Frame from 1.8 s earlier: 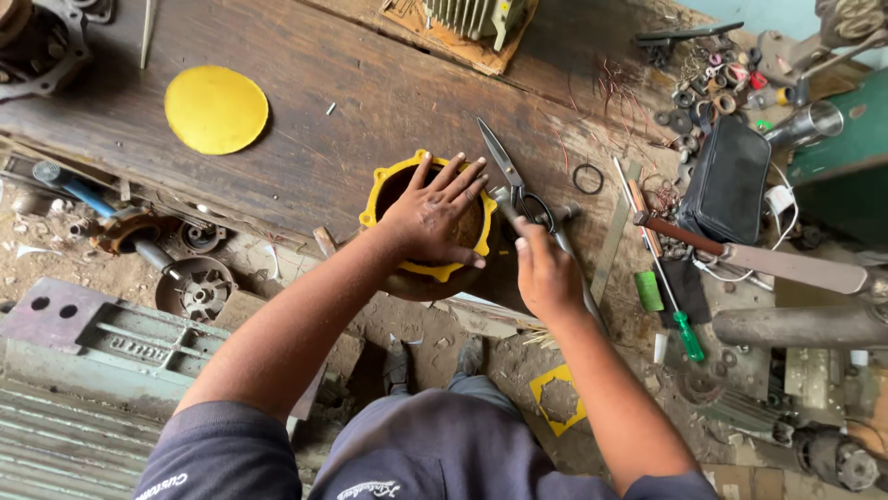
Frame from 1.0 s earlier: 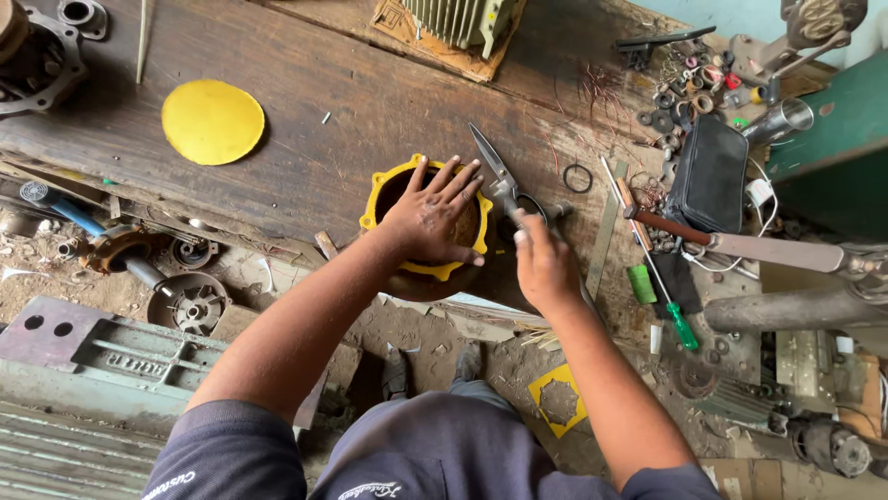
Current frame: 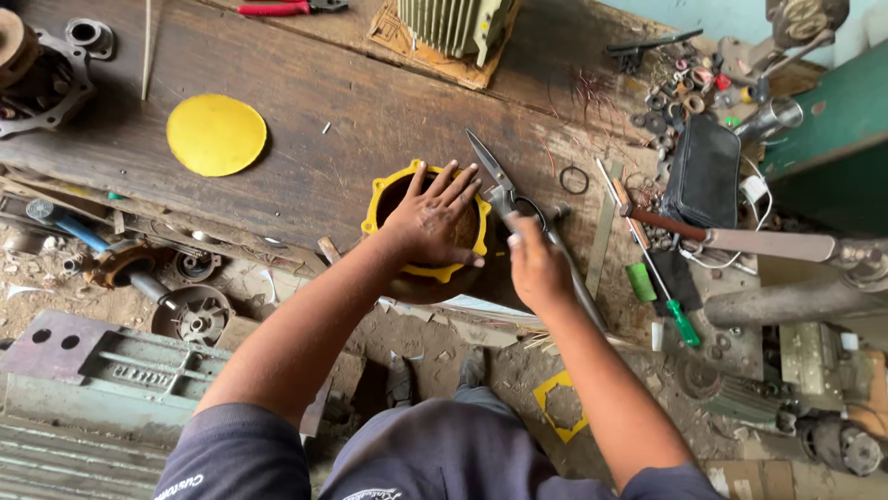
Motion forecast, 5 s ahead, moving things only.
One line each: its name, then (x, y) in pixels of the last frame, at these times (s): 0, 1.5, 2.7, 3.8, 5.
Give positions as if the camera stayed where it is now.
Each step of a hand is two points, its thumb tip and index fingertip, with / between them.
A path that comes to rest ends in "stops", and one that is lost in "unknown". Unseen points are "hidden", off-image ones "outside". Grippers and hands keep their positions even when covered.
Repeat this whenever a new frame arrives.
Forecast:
steel open-end wrench: (509, 215) (497, 222) (511, 263) (502, 265) (510, 264)
left hand: (478, 269)/(473, 179) (476, 269)/(472, 180) (477, 280)/(482, 182) (483, 281)/(495, 189) (487, 276)/(499, 184)
right hand: (511, 237)/(509, 217) (508, 241)/(504, 219) (519, 277)/(517, 254) (510, 291)/(506, 268) (511, 289)/(511, 267)

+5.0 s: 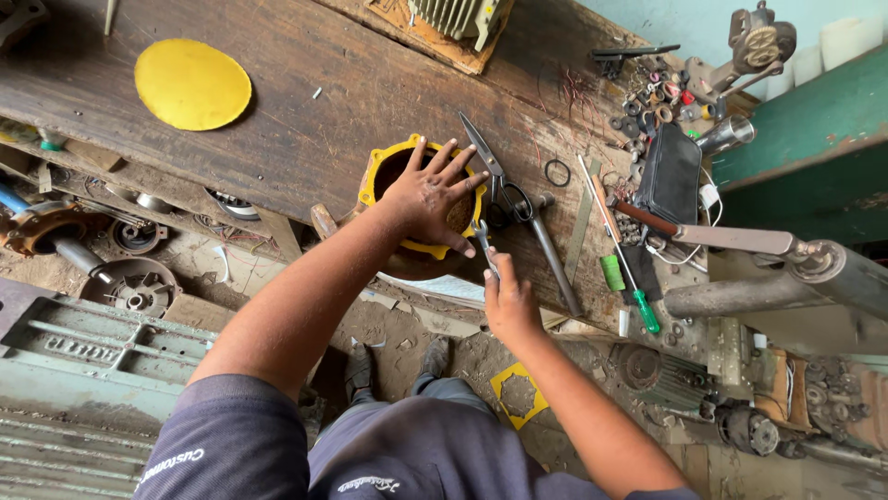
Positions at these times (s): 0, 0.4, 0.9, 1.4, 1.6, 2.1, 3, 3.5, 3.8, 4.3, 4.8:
steel open-end wrench: (488, 251) (489, 234) (483, 235) (538, 235) (508, 254) (480, 250) (492, 246) (480, 255) (486, 249) stops
right hand: (488, 276)/(490, 255) (512, 252)/(495, 240) (513, 253)/(498, 240) (536, 253)/(533, 242) (513, 276)/(514, 250) (490, 275)/(490, 260) (496, 273)/(497, 253) (488, 274)/(485, 259) (494, 271)/(495, 259) stops

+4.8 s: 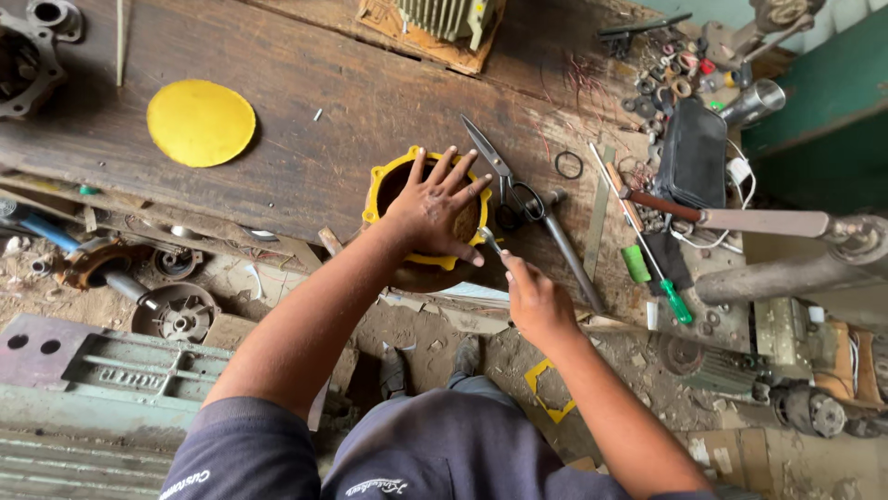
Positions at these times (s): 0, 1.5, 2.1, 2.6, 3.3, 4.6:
steel open-end wrench: (497, 249) (498, 263) (509, 263) (521, 258) stops
left hand: (479, 267)/(487, 174) (484, 276)/(491, 181) (496, 280)/(503, 184) (504, 278)/(510, 180) (507, 276)/(510, 178) (495, 269)/(502, 174)
right hand: (512, 276)/(508, 255) (497, 298)/(508, 273) (506, 303)/(513, 277) (516, 294)/(525, 269) (512, 299)/(519, 275) (523, 293)/(529, 259)

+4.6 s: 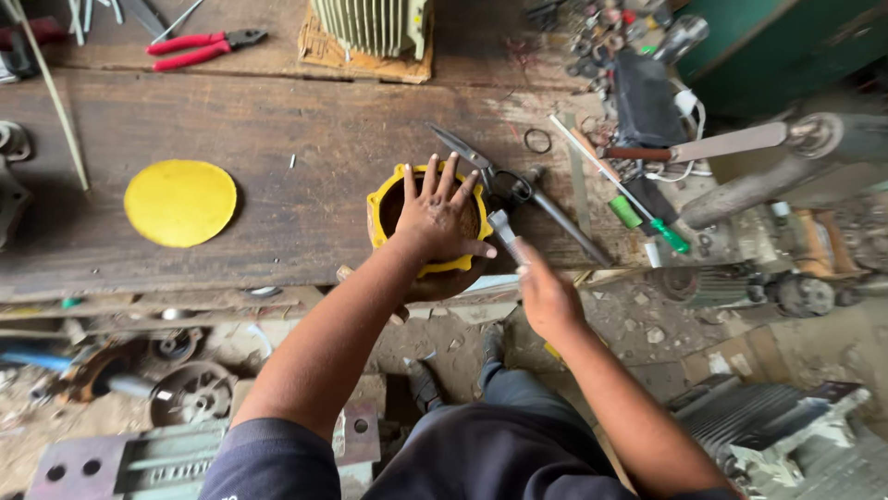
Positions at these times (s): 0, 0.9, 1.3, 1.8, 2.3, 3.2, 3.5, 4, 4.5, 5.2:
steel open-end wrench: (511, 243) (462, 207) (440, 211) (453, 217) (444, 207) (415, 182) (412, 177) (443, 172) (514, 241) (502, 241)
rusty pump casing with yellow gasket: (429, 231) (429, 231) (429, 231) (421, 231) (415, 233) (410, 235) (420, 229) (431, 227) stops
left hand: (495, 259)/(473, 170) (459, 269)/(443, 178) (466, 259)/(446, 180) (344, 303)/(291, 257) (383, 338)/(318, 289) (419, 293)/(350, 270) (452, 239)/(414, 170) (474, 254)/(460, 189) (490, 266)/(480, 191) (490, 267)/(480, 191)
right hand: (525, 273)/(522, 240) (472, 225)/(463, 223) (440, 234)/(449, 220) (454, 236)/(459, 225) (450, 231)/(453, 217) (426, 198)/(416, 182) (423, 197)/(414, 178) (454, 195)/(449, 174) (529, 259)/(522, 233) (525, 264)/(508, 241)

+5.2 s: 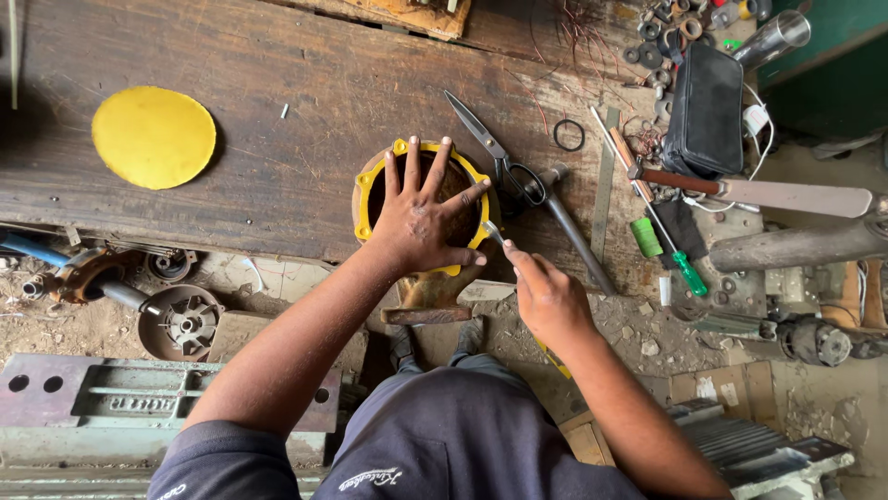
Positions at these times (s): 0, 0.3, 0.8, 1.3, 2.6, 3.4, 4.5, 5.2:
steel open-end wrench: (501, 242) (496, 239) (495, 234) (530, 239) (504, 238) (516, 236) (506, 237) (502, 237)
right hand: (521, 272)/(508, 245) (515, 274)/(503, 243) (515, 267)/(503, 242) (535, 257)/(534, 238) (522, 265)/(511, 241) (526, 263)/(526, 239) (517, 265)/(513, 247) (514, 265)/(510, 243)

